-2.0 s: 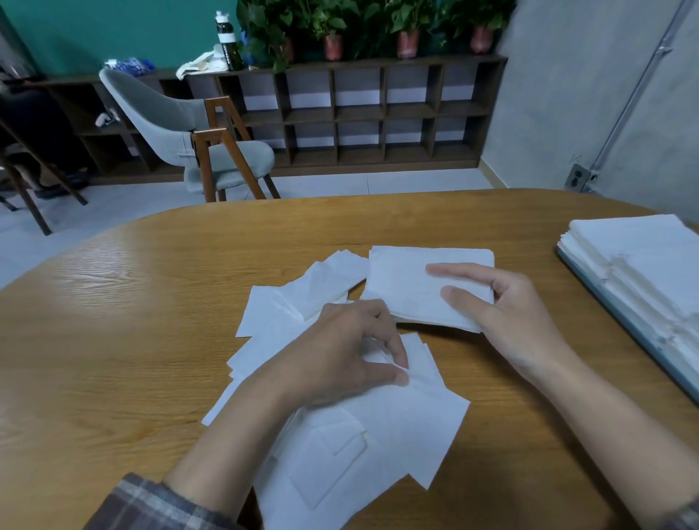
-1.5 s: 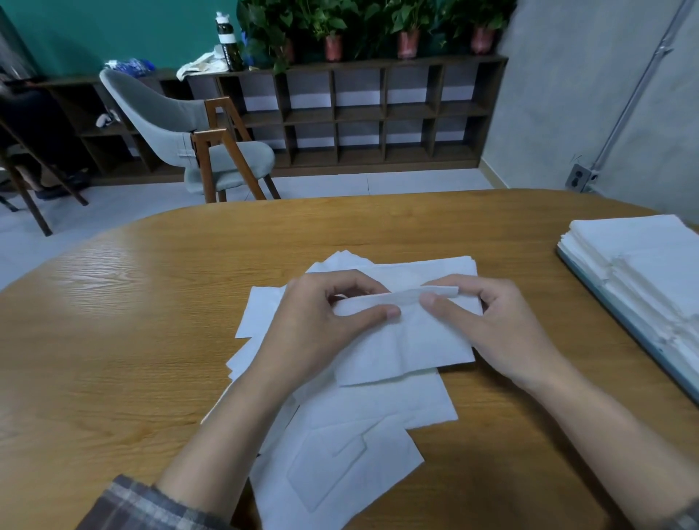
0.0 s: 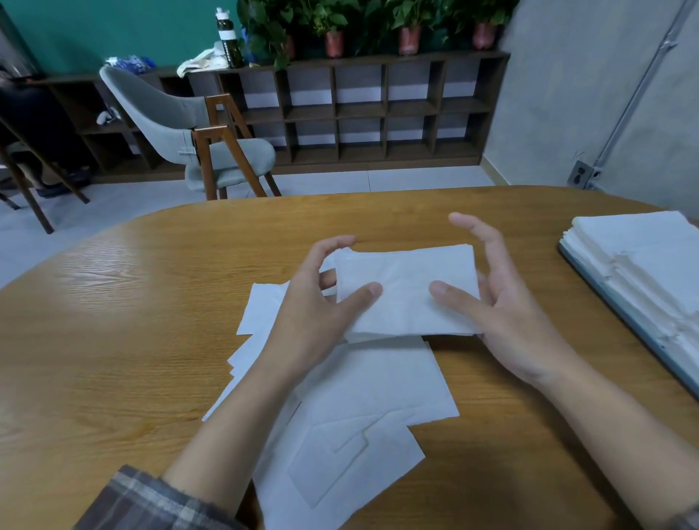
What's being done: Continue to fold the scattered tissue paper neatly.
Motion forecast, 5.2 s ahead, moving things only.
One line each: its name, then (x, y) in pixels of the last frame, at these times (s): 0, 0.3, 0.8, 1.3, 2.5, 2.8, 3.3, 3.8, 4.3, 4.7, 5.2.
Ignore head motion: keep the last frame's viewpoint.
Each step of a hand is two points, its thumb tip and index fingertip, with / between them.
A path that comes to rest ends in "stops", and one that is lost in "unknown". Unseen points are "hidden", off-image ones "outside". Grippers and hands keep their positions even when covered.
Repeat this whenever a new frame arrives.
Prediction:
stack of folded white tissues: (407, 291) (427, 284) (438, 280) (436, 280) (415, 296) (414, 298) (438, 285) (435, 280) (406, 308) (418, 294) (410, 298)
white tissue sheet: (366, 382) (366, 382) (374, 383) (397, 354) hidden hidden hidden hidden hidden hidden hidden
white tissue sheet: hidden hidden hidden hidden (377, 391) (377, 391) (378, 387) (399, 348) (404, 308) hidden hidden
left hand: (381, 282)/(361, 236) (396, 309)/(367, 252) (411, 364)/(397, 347) (416, 335)/(396, 303) (389, 285)/(368, 242) (391, 293)/(368, 239) (400, 355)/(389, 343) (413, 330)/(401, 304) (389, 297)/(376, 261) (386, 277)/(349, 231) (388, 299)/(361, 244)
right hand: (435, 289)/(447, 220) (443, 290)/(429, 273) (455, 284)/(438, 268) (421, 298)/(414, 304) (438, 283)/(463, 206) (431, 299)/(419, 273) (454, 281)/(440, 260) (427, 290)/(423, 300) (427, 298)/(422, 246) (442, 282)/(463, 202) (424, 301)/(412, 282)

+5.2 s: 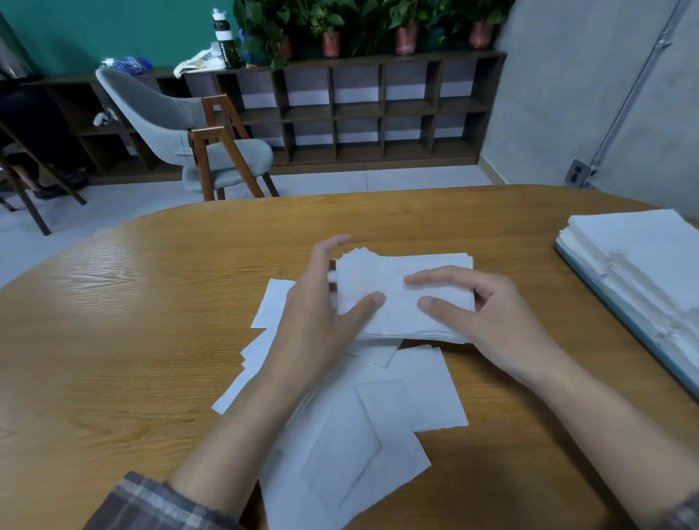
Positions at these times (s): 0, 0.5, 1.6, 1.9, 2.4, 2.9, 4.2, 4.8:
stack of folded white tissues: (406, 297) (420, 291) (433, 272) (438, 289) (443, 276) (438, 292) (461, 274) (470, 268)
large creased white tissue: (341, 457) (344, 452) (358, 355) (345, 344) (341, 336) (357, 353) (385, 261) (389, 256)
left hand: (385, 298)/(358, 244) (398, 408)/(386, 394) (377, 291)/(382, 293) (373, 279)/(381, 278) (362, 262)/(375, 256) (387, 284)/(399, 272) (360, 271)/(324, 197) (364, 273)/(336, 205)
right hand: (421, 300)/(409, 281) (436, 291)/(422, 274) (436, 285)/(426, 276) (421, 309)/(417, 300) (436, 283)/(428, 290) (406, 325)/(400, 294) (445, 271)/(450, 272) (452, 271)/(457, 261)

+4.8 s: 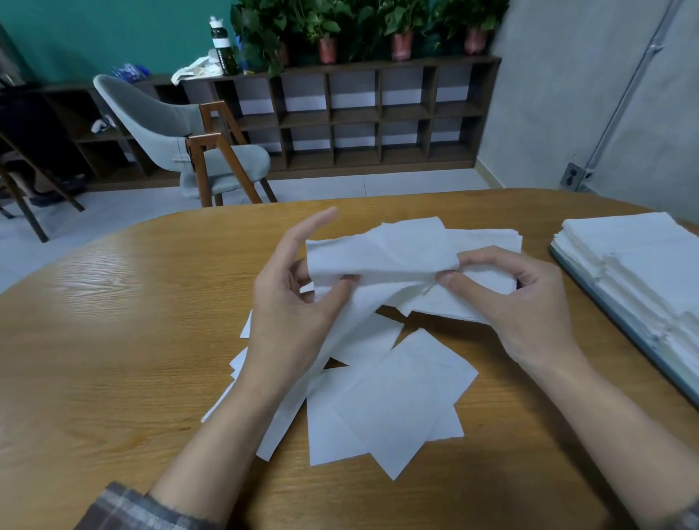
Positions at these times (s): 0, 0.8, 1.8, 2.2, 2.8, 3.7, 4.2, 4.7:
stack of folded white tissues: (464, 273) (442, 255) (417, 288) (397, 310) (406, 304) (414, 296) (439, 283) (422, 298)
large creased white tissue: (380, 264) (390, 299) (393, 311) (397, 308) hidden hidden hidden hidden
white tissue sheet: (405, 401) (405, 401) (405, 401) (405, 401) (405, 401) (405, 401) (404, 400) (396, 341)
left hand: (358, 280)/(330, 213) (347, 284)/(349, 268) (368, 291)/(367, 256) (380, 289)/(368, 264) (355, 247)/(361, 249) (395, 310)/(362, 242) (405, 366)/(395, 362) (399, 316)/(390, 284)
right hand: (446, 277)/(451, 267) (461, 270)/(445, 268) (425, 293)/(415, 295) (420, 295)/(412, 271) (419, 290)/(449, 211) (429, 298)/(419, 270) (454, 280)/(439, 253) (419, 305)/(415, 313)

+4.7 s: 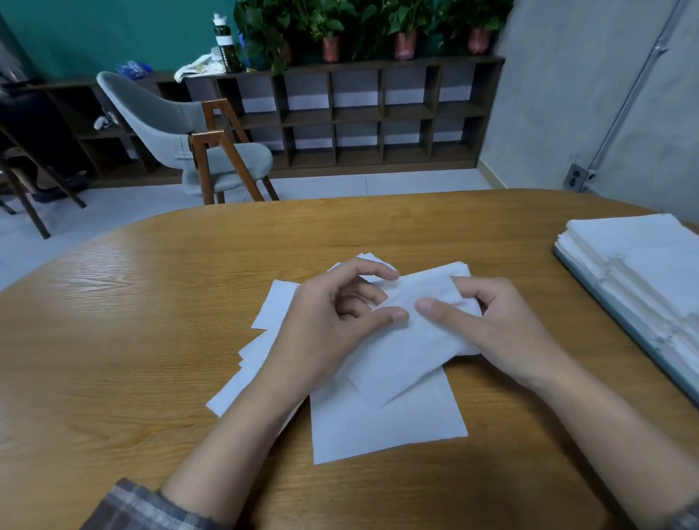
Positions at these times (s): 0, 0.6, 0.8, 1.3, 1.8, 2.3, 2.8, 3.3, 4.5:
stack of folded white tissues: (426, 297) (401, 322) (405, 309) (405, 295) (415, 294) (427, 287) (428, 276) (417, 296) (403, 296)
white tissue sheet: (404, 339) (399, 325) hidden hidden hidden hidden hidden hidden hidden
white tissue sheet: (388, 415) (388, 415) (388, 415) (388, 415) (388, 415) (389, 409) (412, 373) (398, 298) hidden
left hand: (403, 315)/(394, 283) (388, 299)/(373, 253) (384, 277)/(348, 231) (389, 301)/(357, 244) (396, 300)/(357, 237) (410, 373)/(405, 363) (406, 319)/(395, 318) (383, 298)/(364, 246) (346, 264)/(362, 268)
right hand: (424, 304)/(419, 312) (420, 306)/(406, 285) (429, 294)/(431, 230) (428, 305)/(415, 269) (433, 298)/(421, 270) (442, 290)/(431, 266) (446, 284)/(422, 286) (442, 289)/(434, 263) (431, 303)/(416, 261)

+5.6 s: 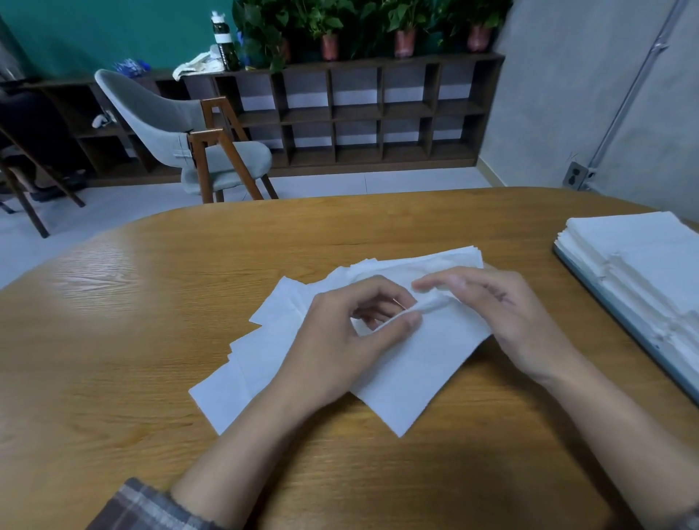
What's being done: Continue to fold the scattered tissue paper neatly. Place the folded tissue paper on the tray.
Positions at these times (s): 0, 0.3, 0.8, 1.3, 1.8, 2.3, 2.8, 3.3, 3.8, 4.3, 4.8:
stack of folded white tissues: (428, 273) (441, 273) (407, 320) (411, 318) (422, 301) (407, 296) (408, 292) (405, 304) (505, 272) outside (651, 208)
white tissue sheet: (415, 358) (416, 336) (405, 318) (408, 316) hidden hidden hidden hidden hidden hidden hidden
left hand: (414, 319)/(410, 314) (405, 312)/(394, 274) (388, 287)/(371, 258) (386, 282)/(368, 257) (353, 259)/(348, 249) (379, 294)/(356, 230) (393, 299)/(395, 274) (397, 314)/(390, 270) (466, 280)/(474, 238) (660, 239)/(667, 192) (611, 213)/(607, 175)
right hand: (450, 277)/(418, 289) (436, 284)/(430, 293) (428, 304)/(409, 289) (417, 305)/(404, 270) (445, 286)/(449, 210) (429, 295)/(440, 223) (425, 312)/(418, 262) (420, 321)/(417, 273) (534, 288)/(536, 232) outside (697, 215)/(685, 181)

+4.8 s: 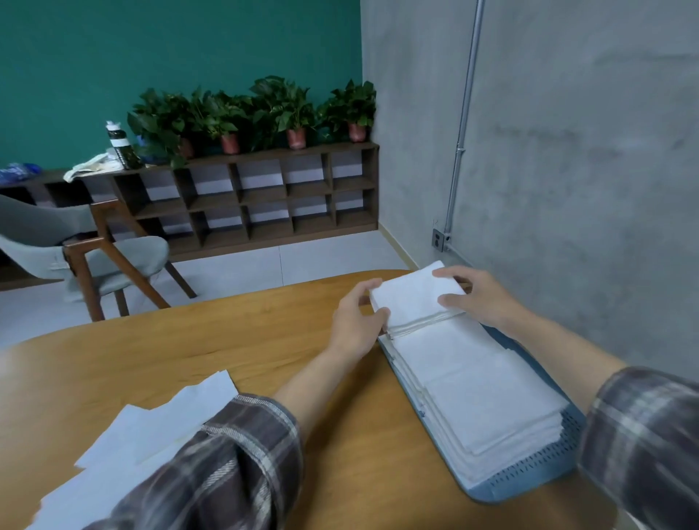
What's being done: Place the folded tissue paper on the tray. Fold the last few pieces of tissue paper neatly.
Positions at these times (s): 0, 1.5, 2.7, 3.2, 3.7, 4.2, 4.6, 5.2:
thin bunch of white tissues: (188, 413) (188, 413) (200, 410) (216, 410) (206, 438) (207, 437) (216, 439) (257, 393)
left hand: (384, 308)/(379, 279) (415, 330)/(401, 299) (159, 472)/(171, 444) (182, 428)/(182, 408) (165, 416)/(170, 410) (165, 414)/(163, 421) (170, 430)/(170, 427) (177, 474)/(172, 448)
right hand: (441, 301)/(433, 276) (430, 315)/(421, 292) (213, 431)/(213, 404) (230, 405)/(219, 406) (202, 420)/(209, 378) (215, 409)/(217, 402) (215, 402)/(217, 395) (254, 387)/(239, 382)

